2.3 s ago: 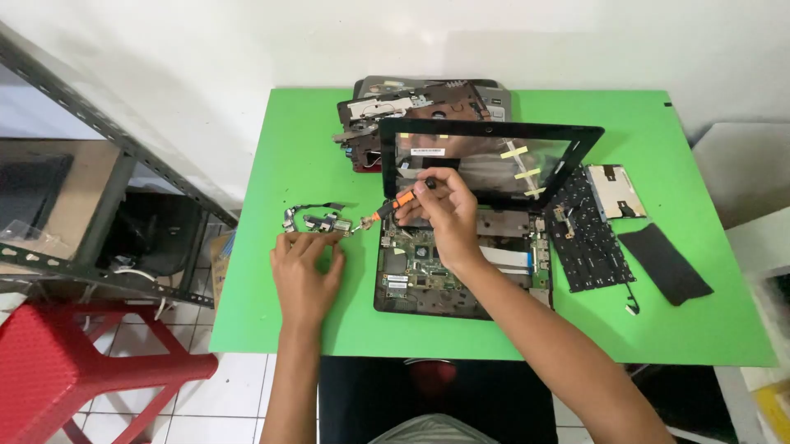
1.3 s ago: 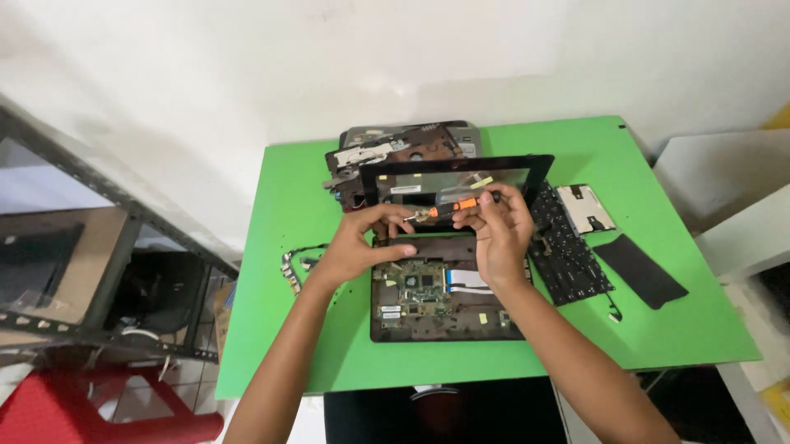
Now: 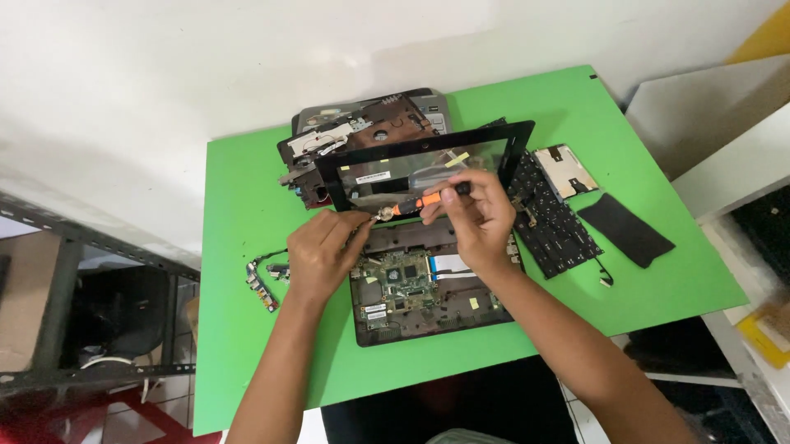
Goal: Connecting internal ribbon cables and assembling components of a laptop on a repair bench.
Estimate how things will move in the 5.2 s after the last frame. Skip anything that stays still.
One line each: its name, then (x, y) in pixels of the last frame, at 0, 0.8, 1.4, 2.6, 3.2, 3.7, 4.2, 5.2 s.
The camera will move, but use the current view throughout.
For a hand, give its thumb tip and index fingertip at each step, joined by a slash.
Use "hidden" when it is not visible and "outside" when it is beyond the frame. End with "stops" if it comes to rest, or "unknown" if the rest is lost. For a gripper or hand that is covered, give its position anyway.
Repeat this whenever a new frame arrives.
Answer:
orange and black screwdriver: (418, 202) (421, 204) (423, 204) (414, 215) (415, 215) (415, 219) (411, 223) (431, 202)
left hand: (368, 221)/(368, 218) (370, 222)/(369, 219) (370, 222)/(371, 219) (375, 228)/(375, 226) (376, 225)/(374, 223) (377, 231)/(371, 228) (378, 235)/(373, 231) (375, 221)/(375, 213)
right hand: (450, 194)/(453, 182) (453, 196)/(452, 187) (456, 194)/(452, 186) (422, 209)/(431, 200) (435, 205)/(437, 202) (432, 211)/(439, 207) (423, 214)/(429, 208) (464, 184)/(460, 185)

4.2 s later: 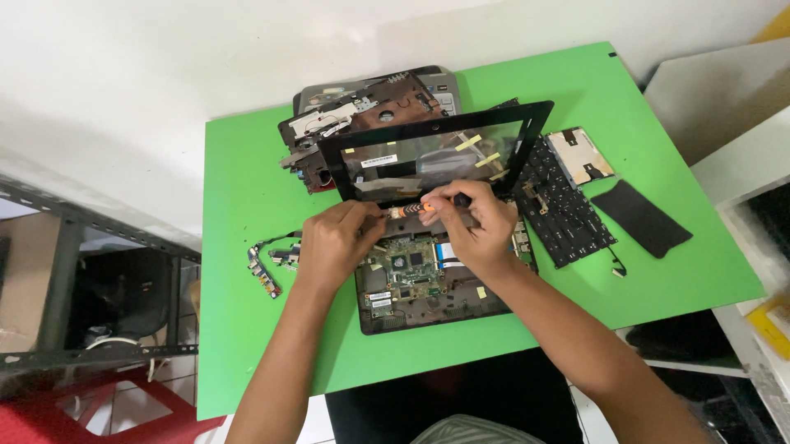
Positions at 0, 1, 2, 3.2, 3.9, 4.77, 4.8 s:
orange and black screwdriver: (420, 208) (442, 186) (441, 186) (414, 206) (378, 226) stops
left hand: (384, 220)/(379, 215) (382, 206)/(382, 197) (390, 209)/(392, 208) (374, 228)/(371, 223) stops
right hand: (433, 200)/(439, 193) (478, 167)/(473, 168) (474, 165)/(469, 167) (427, 191)/(428, 178) (375, 229)/(369, 203) stops

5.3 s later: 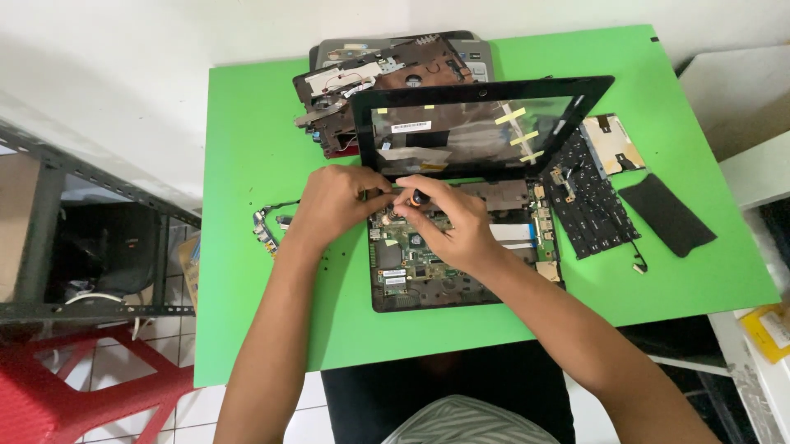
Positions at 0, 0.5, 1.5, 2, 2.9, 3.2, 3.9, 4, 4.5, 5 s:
orange and black screwdriver: (409, 203) (404, 196) (389, 197) (387, 200) (387, 200) (386, 202) (389, 196) stops
left hand: (392, 200)/(390, 196) (391, 201)/(387, 194) (387, 202)/(385, 196) (387, 201)/(375, 200) (386, 200)/(372, 201) (386, 199)/(374, 203) (387, 203)/(379, 198) (387, 202)/(381, 196) (391, 203)/(388, 194) (391, 202)/(388, 194)
right hand: (402, 205)/(398, 180) (396, 198)/(393, 160) (391, 187)/(379, 157) (388, 197)/(375, 169) (384, 202)/(372, 172) (388, 200)/(376, 170) (396, 188)/(378, 160) (396, 183)/(380, 155) (400, 182)/(384, 159) (402, 185)/(387, 161)

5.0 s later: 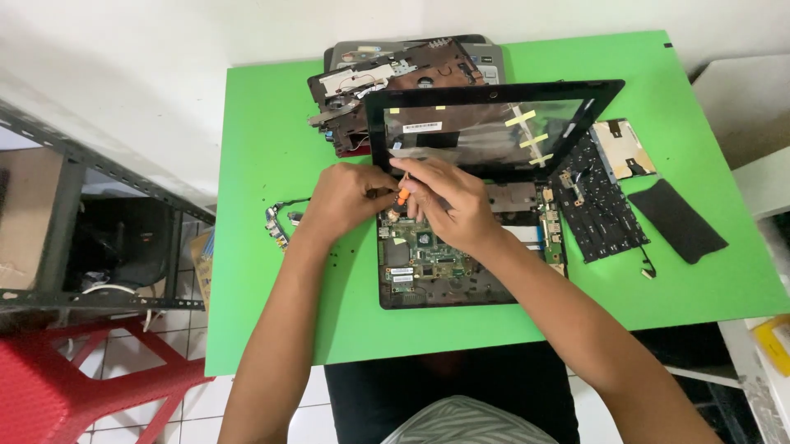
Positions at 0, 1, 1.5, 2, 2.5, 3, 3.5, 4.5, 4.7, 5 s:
orange and black screwdriver: (404, 195) (458, 153) (458, 153) (462, 152) (463, 150) (439, 177) (405, 204) (396, 204) stops
tiny black screw: hidden (399, 182) (399, 181) (401, 175) (401, 173) (395, 208) hidden hidden hidden hidden
left hand: (401, 201)/(398, 193) (395, 200)/(400, 183) (394, 191)/(398, 179) (400, 183)/(399, 172) (404, 181)/(402, 167) (388, 186)/(392, 178) (384, 211)/(382, 200) (389, 199)/(378, 195) stops
right hand: (413, 183)/(399, 159) (503, 142)/(502, 113) (506, 143)/(503, 114) (508, 146)/(508, 117) (506, 144)/(505, 120) (473, 162)/(469, 136) (414, 192)/(400, 172) (406, 198)/(389, 176) (401, 197)/(386, 177) (399, 199)/(383, 180)

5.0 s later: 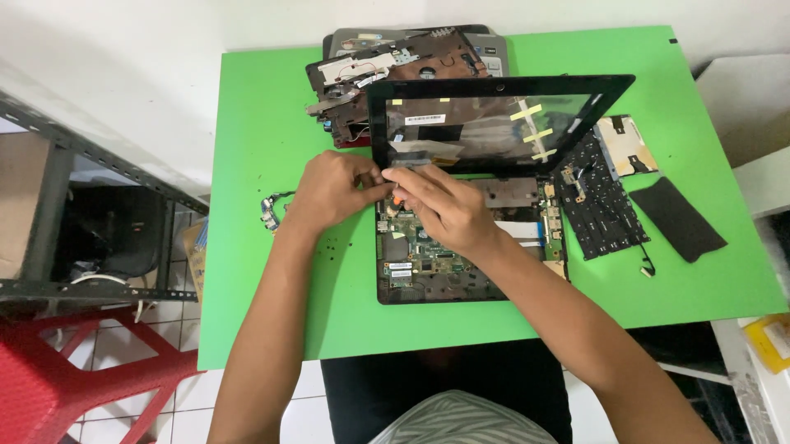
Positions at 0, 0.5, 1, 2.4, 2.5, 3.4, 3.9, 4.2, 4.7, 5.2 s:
orange and black screwdriver: (397, 199) (391, 206) (391, 207) (398, 195) (400, 193) (431, 165) (446, 152) stops
left hand: (391, 192)/(378, 187) (386, 191)/(377, 186) (381, 189)/(375, 186) (391, 191)/(378, 185) (391, 191)/(378, 185) (392, 187)/(398, 190) stops
right hand: (402, 191)/(386, 171) (395, 205)/(373, 189) (388, 217)/(368, 193) (405, 190)/(387, 166) (406, 191)/(388, 167) (453, 155)/(450, 122) (481, 141)/(482, 106) (487, 141)/(490, 106) (480, 146)/(483, 110) (479, 144)/(480, 112)

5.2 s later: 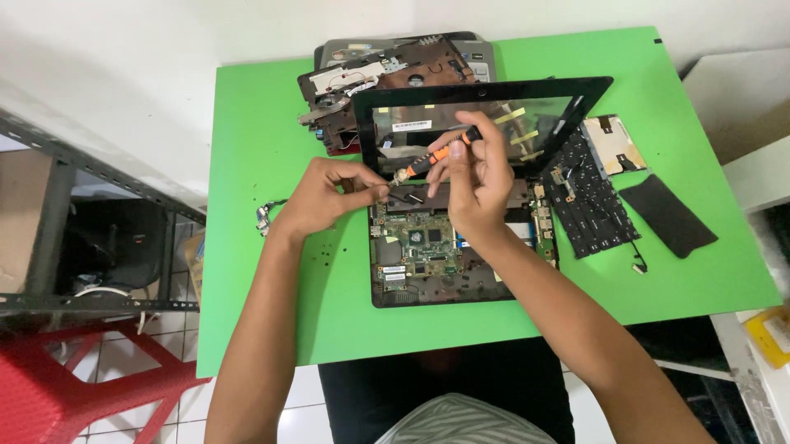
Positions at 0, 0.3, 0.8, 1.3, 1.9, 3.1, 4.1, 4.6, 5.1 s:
orange and black screwdriver: (432, 158) (430, 161) (431, 159) (434, 156) (439, 162) (400, 193) (397, 193) (392, 190) (389, 193)
left hand: (385, 195)/(389, 190) (386, 194)/(392, 190) (387, 195)/(394, 188) (387, 191)/(392, 182) (397, 197)/(398, 180) (376, 176)/(365, 183) stops
right hand: (464, 147)/(464, 116) (460, 151)/(460, 120) (449, 150)/(452, 125) (450, 146)/(460, 133) (453, 151)/(462, 140) (397, 189)/(392, 151) (394, 190)/(387, 156) (392, 192)/(383, 152) (395, 190)/(376, 157)

